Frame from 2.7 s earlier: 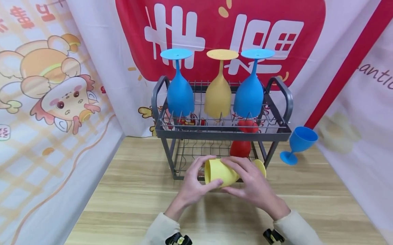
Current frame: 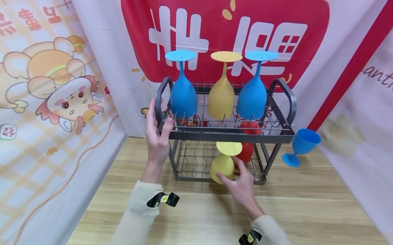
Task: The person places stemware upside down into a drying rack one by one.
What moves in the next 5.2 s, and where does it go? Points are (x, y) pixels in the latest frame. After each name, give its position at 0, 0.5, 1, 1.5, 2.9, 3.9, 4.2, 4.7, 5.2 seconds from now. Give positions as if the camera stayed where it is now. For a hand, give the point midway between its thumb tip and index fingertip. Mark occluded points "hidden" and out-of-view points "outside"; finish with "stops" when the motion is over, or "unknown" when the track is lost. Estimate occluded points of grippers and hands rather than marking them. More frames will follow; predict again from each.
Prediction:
yellow plastic goblet: (224, 163) (220, 154) (220, 149) (219, 148) stops
right hand: (220, 163) (217, 155) (217, 149) (216, 146) (236, 169) (309, 153) (307, 149) (303, 145) (302, 144)

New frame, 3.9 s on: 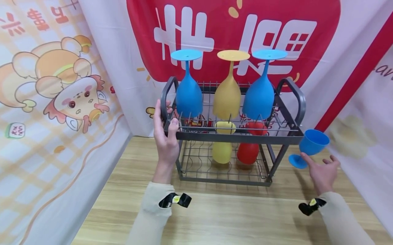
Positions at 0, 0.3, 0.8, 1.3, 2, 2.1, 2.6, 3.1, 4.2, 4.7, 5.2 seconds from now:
blue plastic goblet: (310, 146) (310, 146) (310, 146) (310, 146) (312, 158) (311, 161) (301, 175) (276, 182) (232, 183) stops
left hand: (165, 109) (165, 110) (165, 109) (165, 109) (165, 110) (165, 110) (165, 109) (165, 109) (165, 110) (164, 112) (183, 158)
right hand: (317, 154) (315, 151) (310, 146) (310, 145) (311, 156) (311, 159) (300, 174) (273, 180) (226, 185) stops

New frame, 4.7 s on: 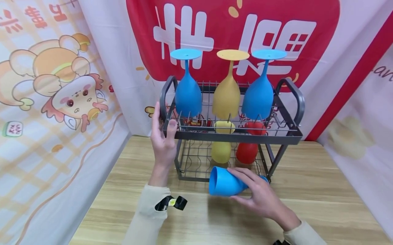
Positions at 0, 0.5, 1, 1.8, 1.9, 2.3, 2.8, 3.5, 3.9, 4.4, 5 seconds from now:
blue plastic goblet: (232, 182) (232, 183) (229, 183) (227, 172) (225, 173) (218, 177) (224, 179) (217, 177) (208, 165) (202, 158) (197, 151)
left hand: (163, 111) (182, 158) (218, 176) (211, 173) (212, 175) (219, 180) (205, 180) (180, 164) stops
right hand: (227, 184) (227, 184) (223, 185) (228, 179) (228, 178) (219, 179) (220, 179) (214, 178) (206, 165) (199, 156) (195, 150)

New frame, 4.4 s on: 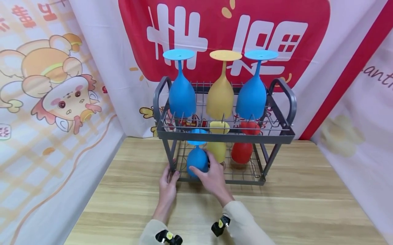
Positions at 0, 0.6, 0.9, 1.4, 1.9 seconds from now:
blue plastic goblet: (197, 159) (193, 152) (192, 147) stops
right hand: (194, 156) (190, 150) stops

